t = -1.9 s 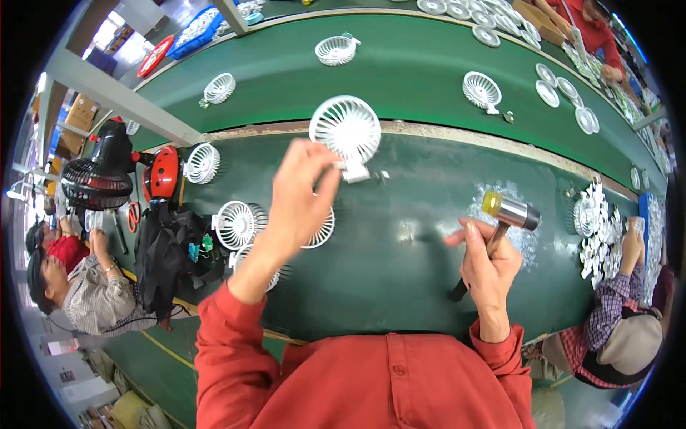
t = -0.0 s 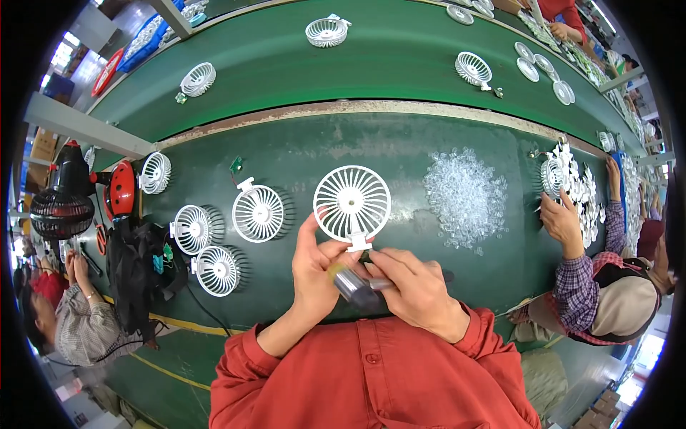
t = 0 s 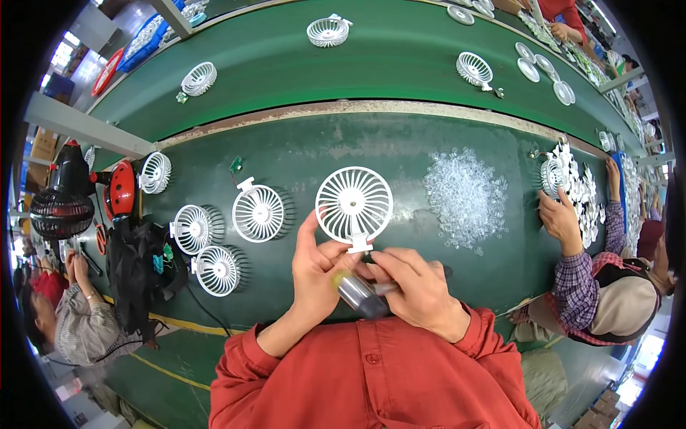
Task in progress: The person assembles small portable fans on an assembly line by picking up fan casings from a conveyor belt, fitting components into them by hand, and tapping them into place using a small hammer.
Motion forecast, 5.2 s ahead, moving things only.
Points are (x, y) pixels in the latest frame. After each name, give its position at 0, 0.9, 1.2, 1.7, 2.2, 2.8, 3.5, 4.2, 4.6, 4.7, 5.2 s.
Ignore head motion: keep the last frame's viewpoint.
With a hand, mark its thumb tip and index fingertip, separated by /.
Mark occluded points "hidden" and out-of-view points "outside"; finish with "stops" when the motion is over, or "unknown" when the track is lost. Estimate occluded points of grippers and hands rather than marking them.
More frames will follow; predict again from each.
small mallet with yellow and black tips: (379, 287) (405, 262) (381, 239) (388, 238) (362, 265) (391, 212) (441, 213) (453, 189) (471, 191) (479, 199) (418, 216)
white round fan casing: (354, 204) (353, 204) (345, 200) (357, 208) (363, 216) (354, 243) (350, 249) (349, 252) (359, 252) (364, 252) (362, 265)
left hand: (356, 249)/(326, 211) (342, 245)/(310, 204) (339, 237)/(321, 208) (342, 242)/(316, 208) (350, 248)/(337, 221) (365, 273)/(370, 249) (359, 280)/(363, 261) (359, 274)/(354, 257) (373, 274)/(349, 229) (375, 274)/(354, 229) (372, 290)/(359, 238)
right hand: (381, 273)/(376, 246) (387, 263)/(383, 243) (362, 262)/(370, 236) (378, 256)/(381, 249) (372, 264)/(363, 247) (388, 227)/(401, 227) (435, 225)/(441, 219) (452, 196)/(459, 204) (463, 200)/(462, 198) (464, 210)/(461, 208) (406, 227)/(394, 232)

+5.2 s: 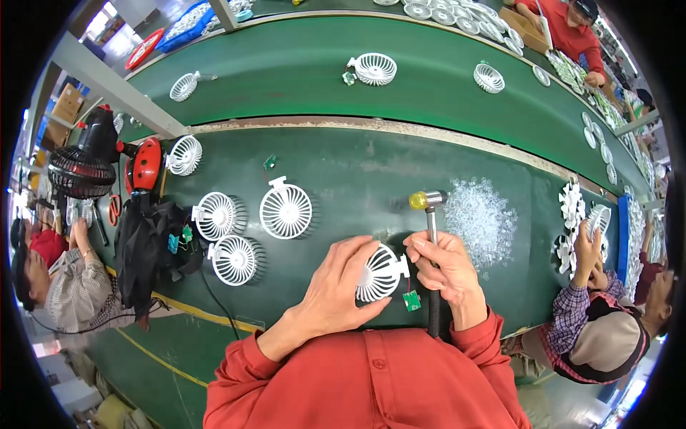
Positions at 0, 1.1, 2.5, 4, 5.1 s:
small mallet with yellow and black tips: (432, 231) (430, 231) (483, 270) (440, 219) (385, 248)
white round fan casing: (374, 271) (378, 264) (379, 76) stops
white round fan casing: (184, 87) (184, 87) (184, 87) (387, 231) (354, 212)
left hand: (381, 296)/(376, 243) (385, 288)/(366, 232) (299, 123)/(285, 101) (344, 262)/(338, 198) (358, 239)/(366, 234)
right hand: (420, 239)/(408, 243) (407, 248)/(402, 242) (459, 255)/(450, 256) (413, 227)/(404, 217) (381, 273)/(382, 246)

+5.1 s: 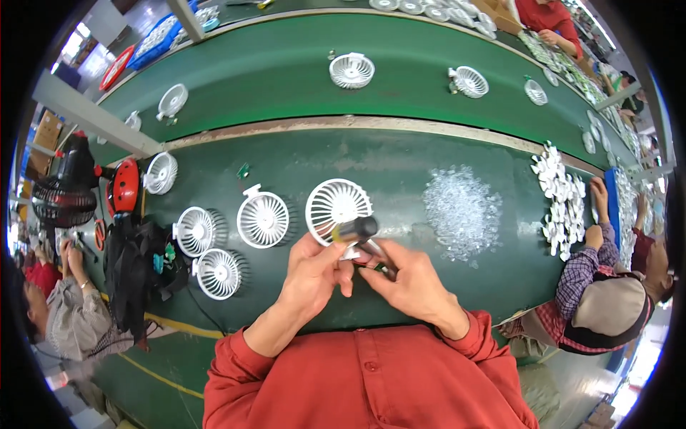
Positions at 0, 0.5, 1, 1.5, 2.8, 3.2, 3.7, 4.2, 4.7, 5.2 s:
small mallet with yellow and black tips: (371, 247) (369, 256) (363, 267) (340, 273) (402, 225) (416, 246) (484, 257) (487, 244) (414, 230) (396, 234)
white round fan casing: (339, 211) (343, 218) (348, 226) (345, 236) (360, 258) (352, 267) (343, 273) (338, 279) (344, 282) (354, 284)
left hand: (341, 240)/(349, 234) (337, 246)/(343, 238) (333, 250)/(339, 251) (312, 235)/(328, 251) (354, 281)/(361, 268) (350, 291)/(355, 276) (331, 284)/(333, 270) (359, 290)/(337, 250) (357, 297)/(342, 250) (363, 302)/(351, 253)
right hand: (369, 273)/(368, 245) (372, 269)/(373, 262) (362, 279)/(368, 272) (351, 275)/(346, 263) (401, 236)/(402, 221) (416, 260)/(420, 254) (475, 262)/(475, 262) (475, 248)/(477, 250) (402, 241)/(393, 246) (388, 247)/(376, 258)

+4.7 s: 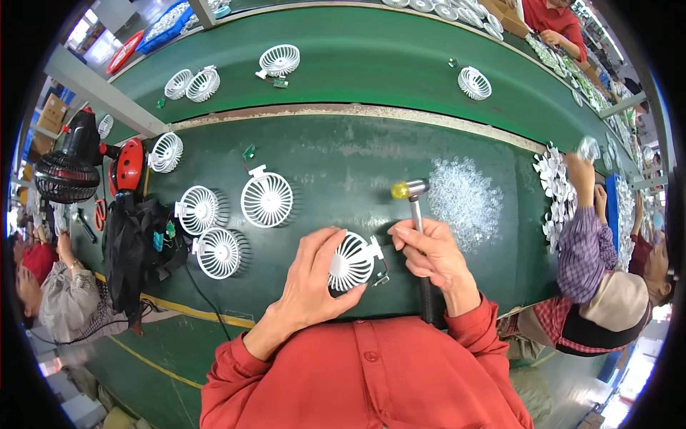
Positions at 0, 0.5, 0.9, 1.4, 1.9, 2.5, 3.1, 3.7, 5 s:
small mallet with yellow and black tips: (417, 218) (400, 221) (400, 222) (400, 225) (402, 221) (417, 210) (483, 238) (407, 212) (376, 241)
white round fan casing: (347, 261) (356, 259) (346, 264) (350, 260) (344, 247) (365, 216) (472, 90) stops
white round fan casing: (203, 84) (203, 84) (203, 84) (203, 84) (203, 84) (203, 84) (272, 71) (339, 189) (336, 203)
left hand: (358, 282)/(345, 233) (363, 287)/(354, 236) (361, 289)/(351, 234) (362, 282)/(345, 229) (362, 274)/(333, 219) (372, 244)/(359, 222) (282, 96)/(280, 82) (365, 192)/(367, 195) (336, 231)/(337, 225)
right hand: (405, 228)/(396, 232) (391, 233)/(378, 243) (389, 236)/(377, 243) (380, 246)/(376, 242) (379, 241)/(377, 238) (404, 224)/(405, 226) (452, 221)/(440, 232) (381, 225)/(385, 211) (359, 261)/(358, 262)

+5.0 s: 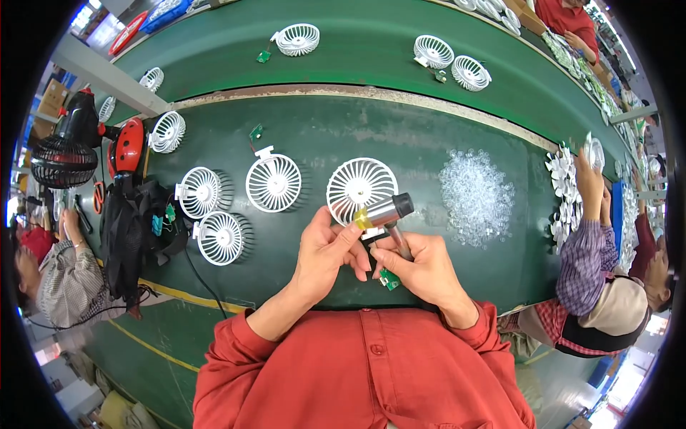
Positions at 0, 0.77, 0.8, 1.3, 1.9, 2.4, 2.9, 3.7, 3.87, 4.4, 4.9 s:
small mallet with yellow and black tips: (396, 233) (375, 267) (378, 271) (376, 276) (385, 229) (391, 235) (380, 254) (418, 217) (442, 223) (484, 239) (452, 237)
white round fan casing: (362, 192) (364, 193) (366, 193) (381, 198) (367, 183) (366, 190) (361, 209) (365, 236) (366, 237) (363, 244) (358, 246)
left hand: (356, 221)/(355, 214) (365, 240)/(347, 199) (364, 239)/(344, 198) (365, 257)/(330, 194) (355, 227)/(336, 192) (354, 229)/(328, 188) (367, 238)/(353, 208) (371, 265)/(378, 245) (371, 266)/(379, 245) (347, 270)/(358, 250) (368, 269)/(359, 221)
right hand: (377, 252)/(375, 253) (382, 265)/(378, 242) (384, 264)/(379, 242) (382, 265)/(372, 232) (372, 248)/(382, 206) (386, 245)/(385, 228) (385, 257)/(375, 238) (414, 229)/(420, 218) (435, 238)/(437, 218) (470, 245)/(471, 246) (453, 240)/(458, 237)

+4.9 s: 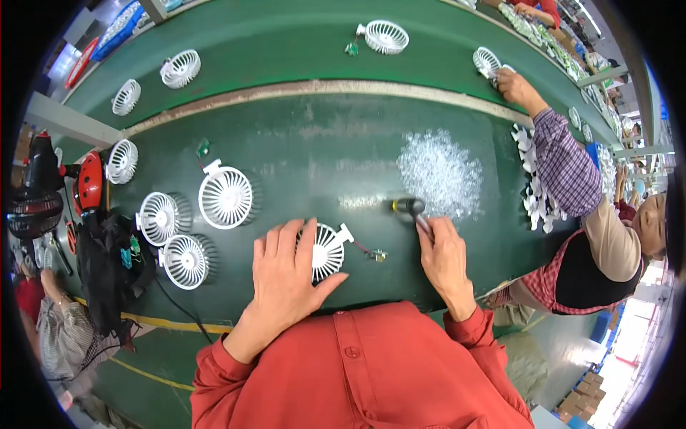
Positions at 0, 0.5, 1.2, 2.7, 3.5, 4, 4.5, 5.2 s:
small mallet with yellow and black tips: (421, 223) (406, 206) (389, 206) (446, 177) (389, 166) (358, 154) (348, 151) (349, 221)
white round fan casing: (316, 252) (330, 259) (342, 257) (357, 31) stops
white round fan casing: (181, 68) (181, 68) (181, 68) (261, 79) (331, 213) (326, 206) (307, 193) (293, 196)
left hand: (336, 271)/(317, 223) (340, 280)/(329, 226) (352, 281)/(341, 223) (310, 114)/(297, 121) (324, 234)/(338, 227) (328, 227)/(346, 223) (321, 222)/(333, 217) (308, 223)/(321, 210)
right hand: (423, 226)/(429, 222) (388, 224)/(379, 226) (376, 222)/(364, 233) (405, 175)/(395, 167) (361, 182)/(357, 174) (341, 169)/(350, 184) (335, 168)/(340, 169) (344, 254)/(343, 235)

